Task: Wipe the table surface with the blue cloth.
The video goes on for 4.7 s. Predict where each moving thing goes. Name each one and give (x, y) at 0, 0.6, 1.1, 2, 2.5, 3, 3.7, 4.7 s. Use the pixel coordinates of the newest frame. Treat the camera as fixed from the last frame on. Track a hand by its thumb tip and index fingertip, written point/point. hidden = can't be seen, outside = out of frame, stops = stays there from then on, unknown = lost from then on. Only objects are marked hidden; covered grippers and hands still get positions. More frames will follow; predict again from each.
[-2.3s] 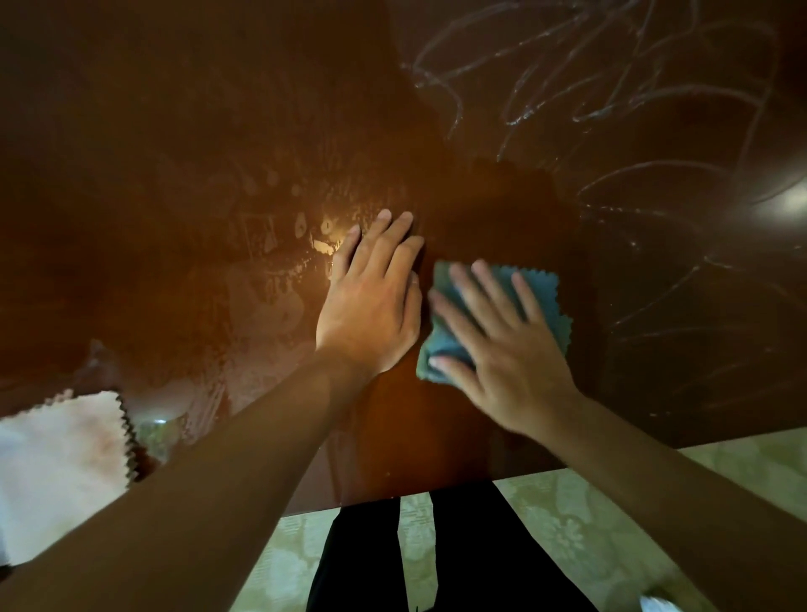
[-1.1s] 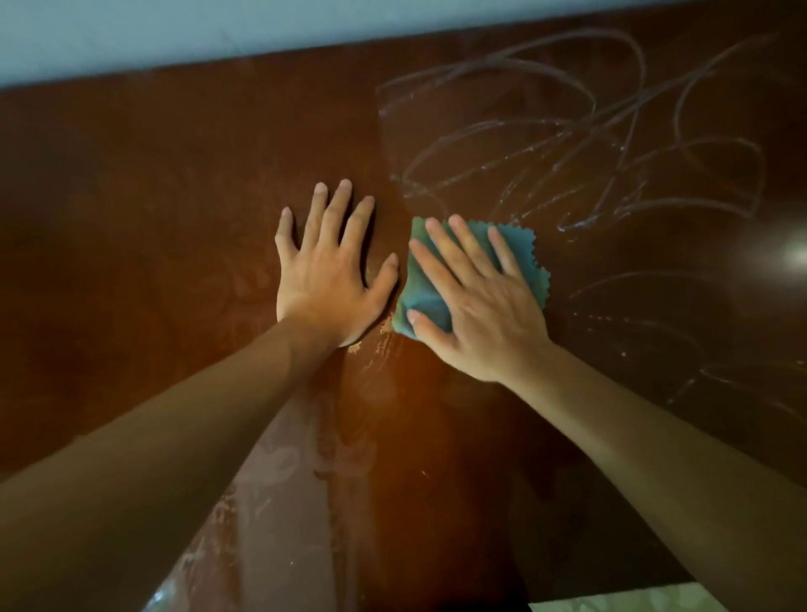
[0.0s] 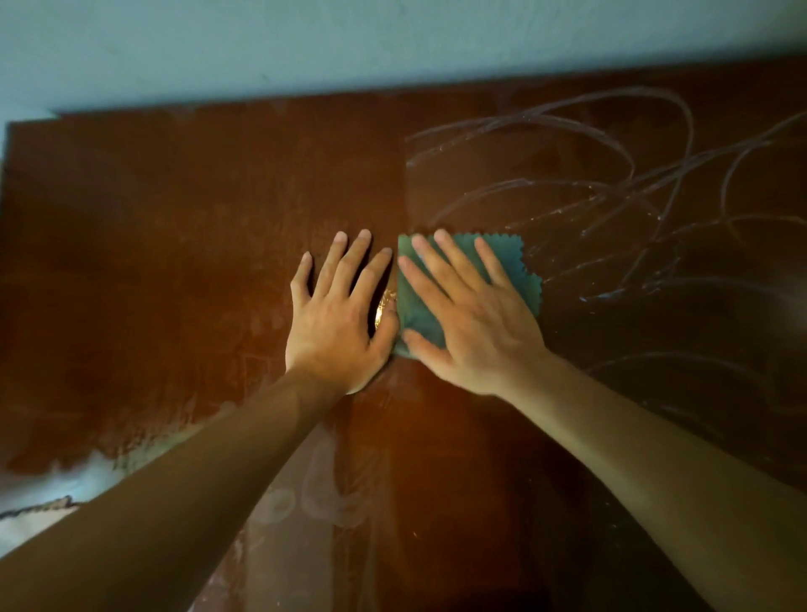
blue cloth with zigzag edges: (467, 293) (465, 256) (459, 221) (431, 199) (483, 153) (531, 145) (529, 157) (565, 192)
left hand: (390, 297)/(380, 247) (388, 296)/(380, 248) (386, 296)/(379, 249) (385, 296)/(377, 256) (387, 298)/(381, 253) (388, 299)/(380, 252) (387, 297)/(379, 253) (472, 297)/(460, 247)
right hand: (406, 327)/(410, 256) (408, 280)/(406, 220) (404, 250)/(398, 194) (378, 229)/(374, 177) (427, 166)/(443, 110) (472, 144)/(503, 92) (471, 165)/(491, 112) (509, 203)/(520, 150)

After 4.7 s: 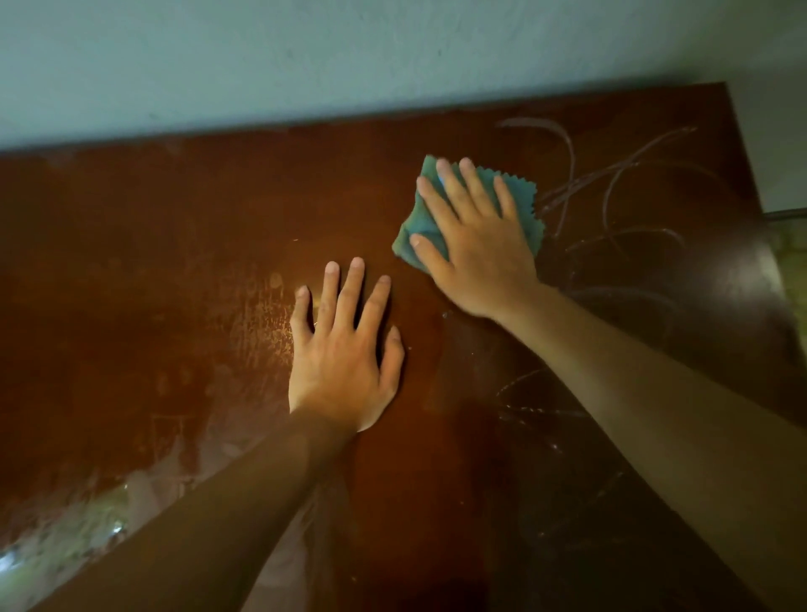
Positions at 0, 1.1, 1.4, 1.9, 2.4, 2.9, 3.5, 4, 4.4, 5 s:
blue cloth with zigzag edges: (469, 218) (485, 365) (500, 330) (508, 413) (514, 459) (539, 565) (520, 606) outside (613, 603) (614, 568)
left hand: (392, 327)/(376, 277) (393, 325)/(377, 275) (392, 325)/(378, 275) (394, 325)/(380, 275) (394, 329)/(387, 284) (460, 450)/(455, 390) (461, 445)/(454, 389) (514, 465)/(504, 402) stops
right hand: (417, 232)/(425, 180) (419, 388)/(442, 318) (436, 353)/(453, 287) (445, 418)/(466, 353) (451, 473)/(468, 404) (472, 575)/(491, 501) outside/(475, 544) outside/(503, 548) (544, 597)/(573, 526) (548, 570)/(562, 499)

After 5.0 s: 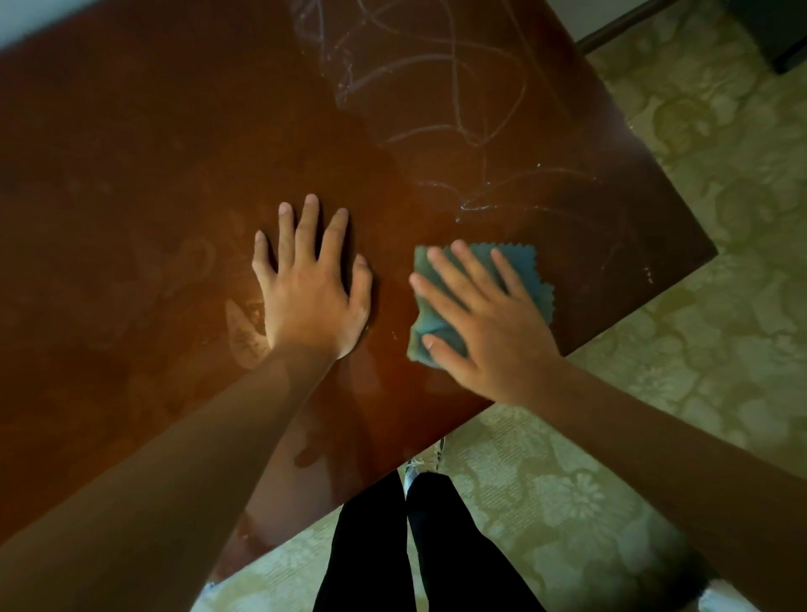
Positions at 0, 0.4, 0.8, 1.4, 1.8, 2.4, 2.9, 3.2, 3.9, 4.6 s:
blue cloth with zigzag edges: (480, 302) (482, 244) (473, 247) (439, 210) (441, 235) (427, 211) (395, 147) (395, 139) (354, 64) (345, 45)
left hand: (357, 253)/(333, 210) (358, 252)/(334, 210) (356, 254)/(333, 211) (357, 255)/(334, 213) (358, 255)/(337, 214) (361, 259)/(338, 215) (317, 209)/(301, 184) (287, 126)/(261, 94) (292, 107)/(269, 72) (291, 108)/(270, 74)
right hand: (428, 330)/(421, 270) (433, 276)/(424, 219) (424, 282)/(412, 224) (392, 246)/(378, 191) (397, 273)/(379, 218) (382, 242)/(368, 194) (354, 188)/(336, 137) (355, 186)/(340, 119) (313, 108)/(299, 52) (307, 89)/(289, 37)

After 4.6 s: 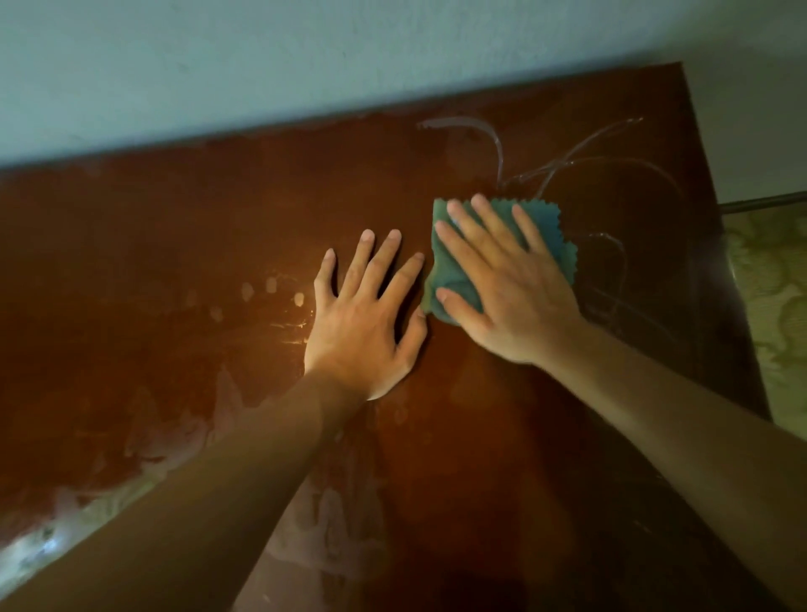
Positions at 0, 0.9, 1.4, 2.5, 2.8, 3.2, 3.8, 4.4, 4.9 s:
blue cloth with zigzag edges: (501, 259) (490, 192) (483, 163) (436, 152) (482, 173) (534, 153) (546, 142) (584, 162) (634, 192)
left hand: (420, 305)/(414, 253) (418, 303)/(412, 254) (419, 304)/(413, 255) (419, 306)/(414, 256) (420, 306)/(414, 257) (443, 290)/(435, 244) (496, 274)/(477, 224) stops
right hand: (444, 288)/(447, 221) (434, 218)/(436, 156) (431, 189)/(433, 132) (386, 170)/(388, 116) (432, 185)/(448, 134) (479, 160)/(496, 109) (493, 150)/(516, 99) (530, 170)/(542, 121) (578, 188)/(611, 143)

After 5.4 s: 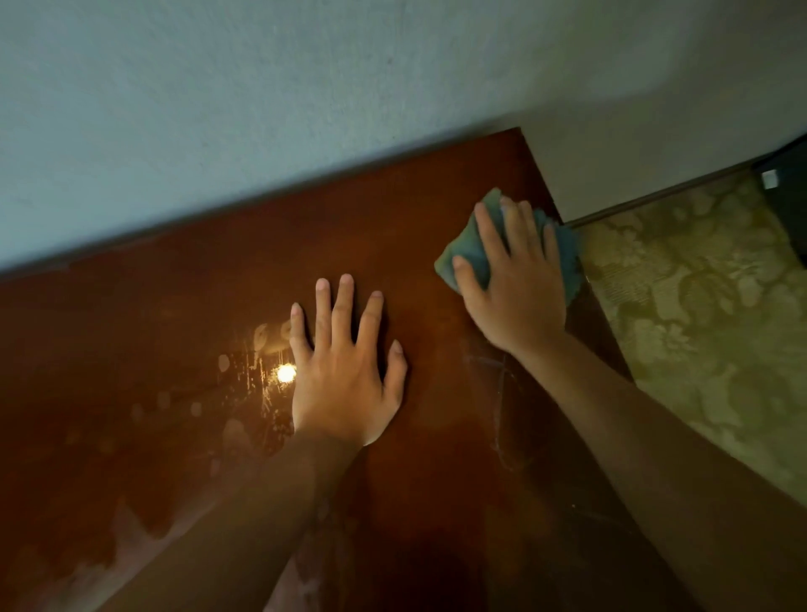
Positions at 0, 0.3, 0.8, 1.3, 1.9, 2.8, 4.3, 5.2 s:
blue cloth with zigzag edges: (509, 254) (506, 188) (506, 175) (492, 299) (517, 311) (496, 391) (543, 440) (584, 455)
left hand: (394, 340)/(369, 293) (393, 339)/(368, 292) (395, 340)/(370, 293) (395, 340)/(368, 292) (394, 339)/(370, 290) (394, 340)/(369, 291) (449, 433)/(424, 379) (450, 432)/(424, 377)
right hand: (463, 256)/(487, 207) (475, 189)/(499, 142) (474, 176)/(500, 131) (439, 320)/(449, 264) (464, 324)/(473, 268) (440, 415)/(448, 351) (490, 444)/(511, 384) (529, 453)/(558, 398)

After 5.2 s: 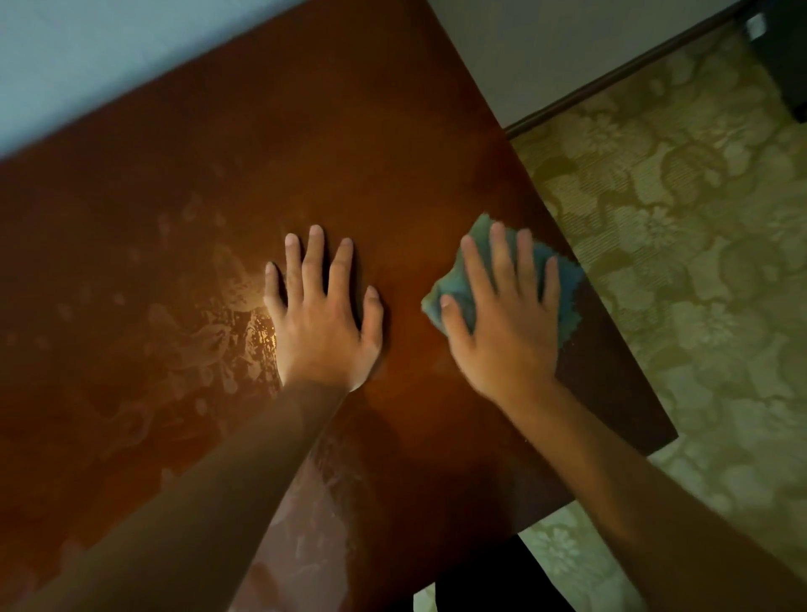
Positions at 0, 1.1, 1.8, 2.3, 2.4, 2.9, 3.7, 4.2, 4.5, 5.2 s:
blue cloth with zigzag edges: (503, 286) (524, 328) (539, 382) (538, 427) (574, 409) (571, 433) (539, 407) (330, 504) (205, 562) (407, 391)
left hand: (367, 284)/(337, 239) (368, 283)/(338, 238) (463, 322)/(457, 275) (465, 322)/(458, 274) (464, 322)/(458, 273) (466, 325)/(456, 274) (449, 336)/(443, 287) (218, 489)/(219, 445) (105, 559)/(109, 516) (231, 452)/(233, 415)
right hand: (449, 294)/(475, 239) (471, 331)/(494, 277) (485, 399)/(490, 339) (483, 442)/(485, 384) (518, 421)/(523, 361) (515, 446)/(513, 386) (486, 434)/(470, 376) (299, 552)/(265, 500) outside/(144, 564) (372, 421)/(350, 366)

